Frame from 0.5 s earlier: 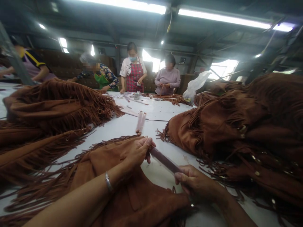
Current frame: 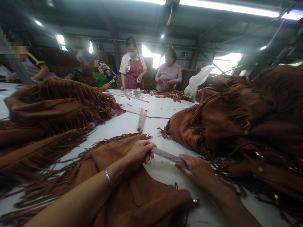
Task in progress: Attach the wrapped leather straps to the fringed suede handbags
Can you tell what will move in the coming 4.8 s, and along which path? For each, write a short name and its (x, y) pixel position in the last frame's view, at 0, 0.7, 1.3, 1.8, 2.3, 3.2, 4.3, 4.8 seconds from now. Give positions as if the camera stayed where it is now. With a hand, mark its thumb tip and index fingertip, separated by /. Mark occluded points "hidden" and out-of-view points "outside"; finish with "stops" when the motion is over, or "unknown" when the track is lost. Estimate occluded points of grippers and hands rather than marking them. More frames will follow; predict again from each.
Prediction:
brown fringed suede handbag: (128, 186) (123, 178) (121, 172) (125, 188) (125, 204) (125, 199) (127, 203) (126, 207)
plastic-wrapped leather strap: (168, 156) (210, 196) (210, 192) (199, 184) (198, 196) (192, 194) (196, 198) (207, 186)
left hand: (157, 143)/(157, 148) (150, 131)/(146, 134) (152, 136)/(146, 139) (157, 147)/(151, 140) (159, 160)/(154, 157) (159, 163)/(158, 153) (163, 169)/(163, 158) (161, 168)/(161, 161)
right hand: (179, 168)/(178, 159) (154, 167)/(155, 168) (156, 169)/(157, 171) (172, 147)/(171, 153) (170, 150)/(170, 154) (164, 156)/(165, 159) (166, 159)/(166, 162) (167, 176)/(170, 186)

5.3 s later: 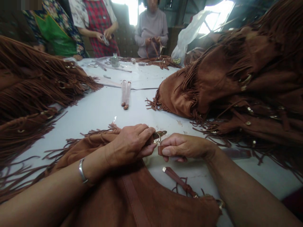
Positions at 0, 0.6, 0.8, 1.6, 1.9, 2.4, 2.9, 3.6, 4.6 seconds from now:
plastic-wrapped leather strap: (208, 153) (207, 151) (205, 150) (209, 155) (208, 156) (207, 154) (201, 146) (204, 145) (216, 161)
left hand: (154, 144)/(155, 135) (152, 144)/(155, 135) (152, 143)/(155, 135) (158, 144)/(148, 142) (156, 151)/(150, 148) (156, 148)/(149, 146) (159, 164)/(152, 153) (166, 163)/(152, 149) (162, 152)/(150, 143)
right hand: (162, 153)/(166, 160) (160, 148)/(164, 157) (158, 147)/(163, 155) (158, 138)/(165, 146) (159, 144)/(165, 150) (159, 143)/(170, 149) (160, 149)/(163, 154) (163, 142)/(166, 149) (159, 137)/(164, 145)

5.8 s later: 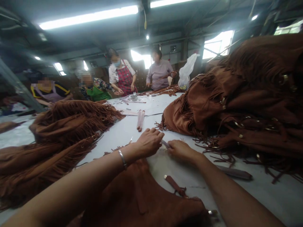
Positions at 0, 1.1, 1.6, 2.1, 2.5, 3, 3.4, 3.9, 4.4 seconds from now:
brown fringed suede handbag: (130, 195) (132, 184) (117, 171) (119, 164) (121, 160) (130, 177) (135, 202) (116, 169) (111, 161)
plastic-wrapped leather strap: (206, 164) (171, 158) (149, 137) (155, 137) (162, 140) (183, 155) (189, 161) (169, 150) (153, 145)
left hand: (162, 145)/(163, 139) (164, 145)/(163, 145) (122, 118)/(140, 121) (150, 127)/(155, 134) (162, 137)/(169, 148) (171, 177)/(166, 176) outside/(210, 208) (158, 192)/(152, 182) (150, 178)/(146, 171)
right hand: (170, 150)/(170, 152) (166, 152)/(164, 152) (159, 144)/(165, 151) (163, 146)/(166, 153) (156, 128)/(155, 127) (171, 136)/(171, 143) (174, 141)/(175, 148) (171, 150)/(173, 155) (153, 157)/(159, 161)

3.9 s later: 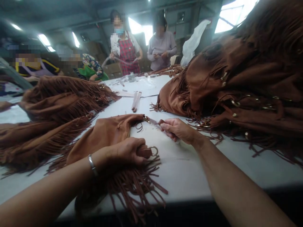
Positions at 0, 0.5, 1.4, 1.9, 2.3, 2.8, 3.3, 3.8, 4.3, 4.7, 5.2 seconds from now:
brown fringed suede handbag: (107, 142) (102, 135) (99, 137) (98, 136) (96, 136) (96, 135) (96, 136) (97, 134) (97, 133) (98, 134) (98, 135)
plastic-wrapped leather strap: (159, 125) (144, 121) (146, 123) (148, 123) (147, 123) stops
left hand: (146, 161)/(141, 153) (139, 150)/(136, 145) (147, 147)/(145, 144) (149, 147)/(147, 146) (149, 149)/(147, 145) (148, 151)/(146, 147) (148, 145)/(144, 141) (145, 144)/(138, 140) (144, 141)/(133, 139) (145, 145)/(137, 142) (142, 142)/(140, 138)
right hand: (160, 125)/(163, 130) (142, 132)/(148, 135) (149, 129)/(151, 137) (149, 128)/(153, 137) (148, 130)/(153, 140) (148, 132)/(154, 142) (146, 140)/(152, 139) (146, 137)/(151, 138) (146, 136)/(151, 136) (145, 136)/(150, 138) (144, 130)/(149, 136)

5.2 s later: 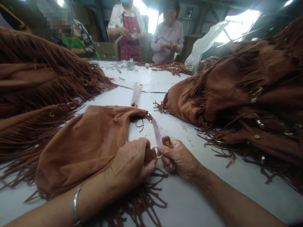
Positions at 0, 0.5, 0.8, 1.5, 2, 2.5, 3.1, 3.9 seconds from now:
brown fringed suede handbag: (88, 146) (87, 150) (87, 148) (86, 149) (88, 150) (89, 152) (85, 150) (83, 150)
plastic-wrapped leather strap: (158, 134) (161, 134) (160, 133) (158, 137) (158, 138) (167, 138) (166, 141) (161, 139)
left hand: (151, 158)/(149, 152) (152, 166)/(152, 155) (152, 163)/(149, 153) (151, 171)/(153, 163) (150, 163)/(153, 149) (158, 163)/(150, 154) (154, 166)/(150, 159) (154, 172)/(150, 166)
right hand: (158, 145)/(161, 151) (158, 155)/(159, 158) (160, 145)/(161, 155) (156, 154)/(159, 161) (155, 151)/(155, 158) (162, 156)/(169, 162) (163, 173)/(173, 180) (158, 164)/(167, 173)

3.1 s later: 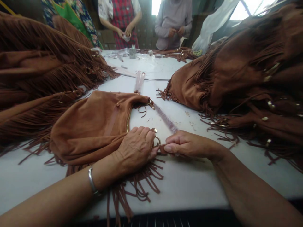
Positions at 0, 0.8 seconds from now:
right hand: (164, 149)/(174, 157) (159, 142)/(168, 151)

